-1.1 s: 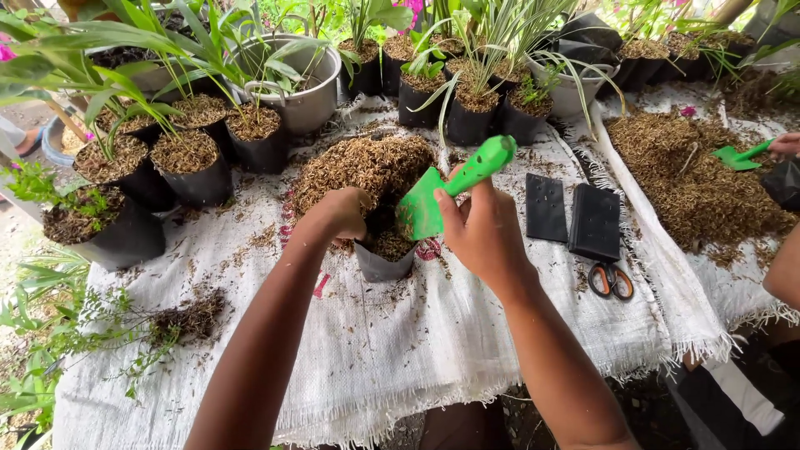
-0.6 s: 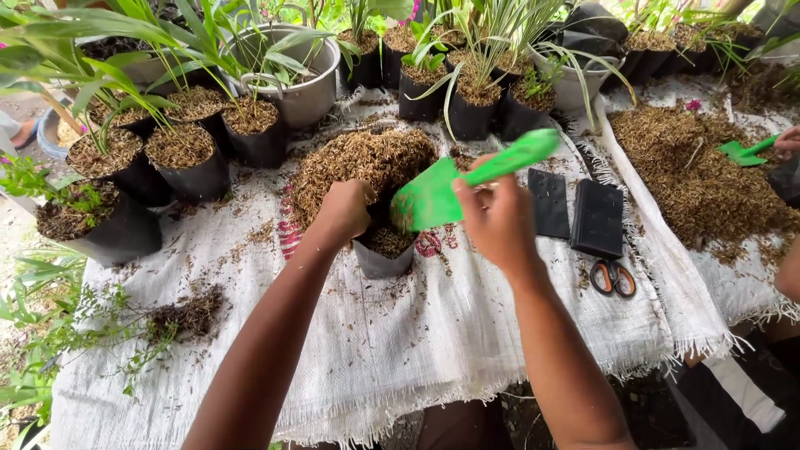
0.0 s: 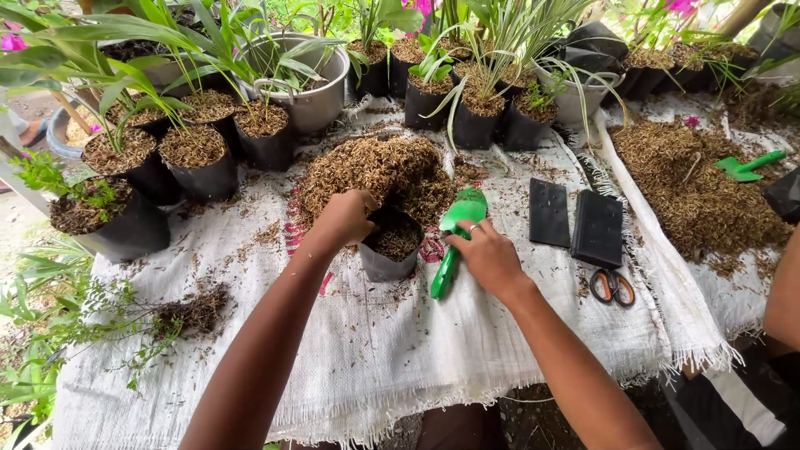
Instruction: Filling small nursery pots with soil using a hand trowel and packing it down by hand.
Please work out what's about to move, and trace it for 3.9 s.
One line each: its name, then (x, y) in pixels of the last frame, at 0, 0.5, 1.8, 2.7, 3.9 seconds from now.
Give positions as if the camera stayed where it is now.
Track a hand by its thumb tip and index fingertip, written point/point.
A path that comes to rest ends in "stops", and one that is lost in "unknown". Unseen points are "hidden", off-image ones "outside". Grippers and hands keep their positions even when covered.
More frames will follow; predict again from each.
right hand: (457, 242)/(453, 242) (403, 220)/(400, 199) (397, 230)/(398, 211) (390, 234)/(391, 215) (396, 235)/(398, 229)

